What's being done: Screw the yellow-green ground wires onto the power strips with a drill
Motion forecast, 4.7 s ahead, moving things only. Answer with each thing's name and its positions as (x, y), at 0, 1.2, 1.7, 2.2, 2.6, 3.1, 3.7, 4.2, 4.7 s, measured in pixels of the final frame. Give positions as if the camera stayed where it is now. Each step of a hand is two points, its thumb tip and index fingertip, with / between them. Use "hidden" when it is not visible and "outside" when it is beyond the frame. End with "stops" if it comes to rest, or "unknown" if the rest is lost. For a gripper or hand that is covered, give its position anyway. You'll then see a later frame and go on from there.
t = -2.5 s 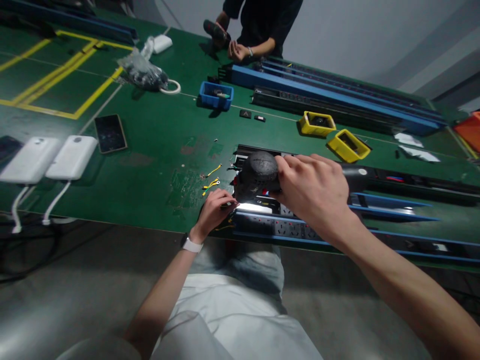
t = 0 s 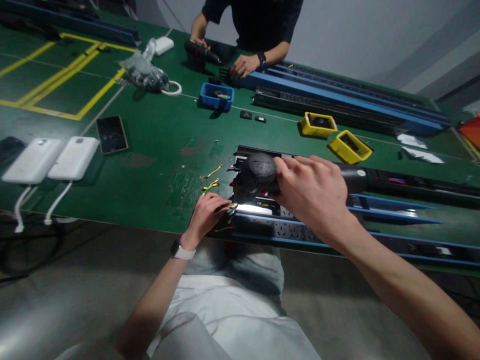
right hand: (281, 179)/(281, 174) (278, 181)/(275, 169) (281, 179)/(280, 173) (279, 179)/(280, 172) (279, 177)/(279, 170) (278, 173)/(274, 164) (283, 175)/(280, 167) (284, 185)/(286, 174) (280, 182)/(281, 174)

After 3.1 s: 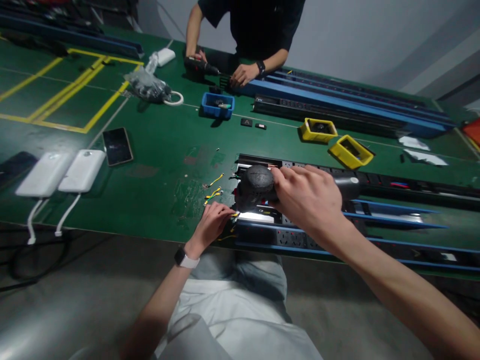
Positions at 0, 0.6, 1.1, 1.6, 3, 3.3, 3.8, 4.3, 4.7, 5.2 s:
right hand: (278, 186)/(274, 176) (283, 187)/(280, 178) (285, 196)/(287, 186) (281, 195)/(281, 186) stops

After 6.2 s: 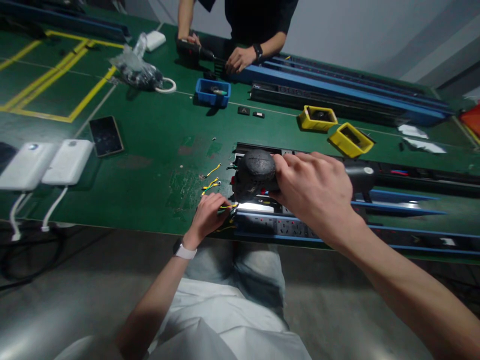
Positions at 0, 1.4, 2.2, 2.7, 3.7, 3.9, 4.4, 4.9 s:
black cordless drill: (263, 170) (265, 170) (265, 166) (264, 168) (267, 166) (266, 166) (270, 164) (265, 165)

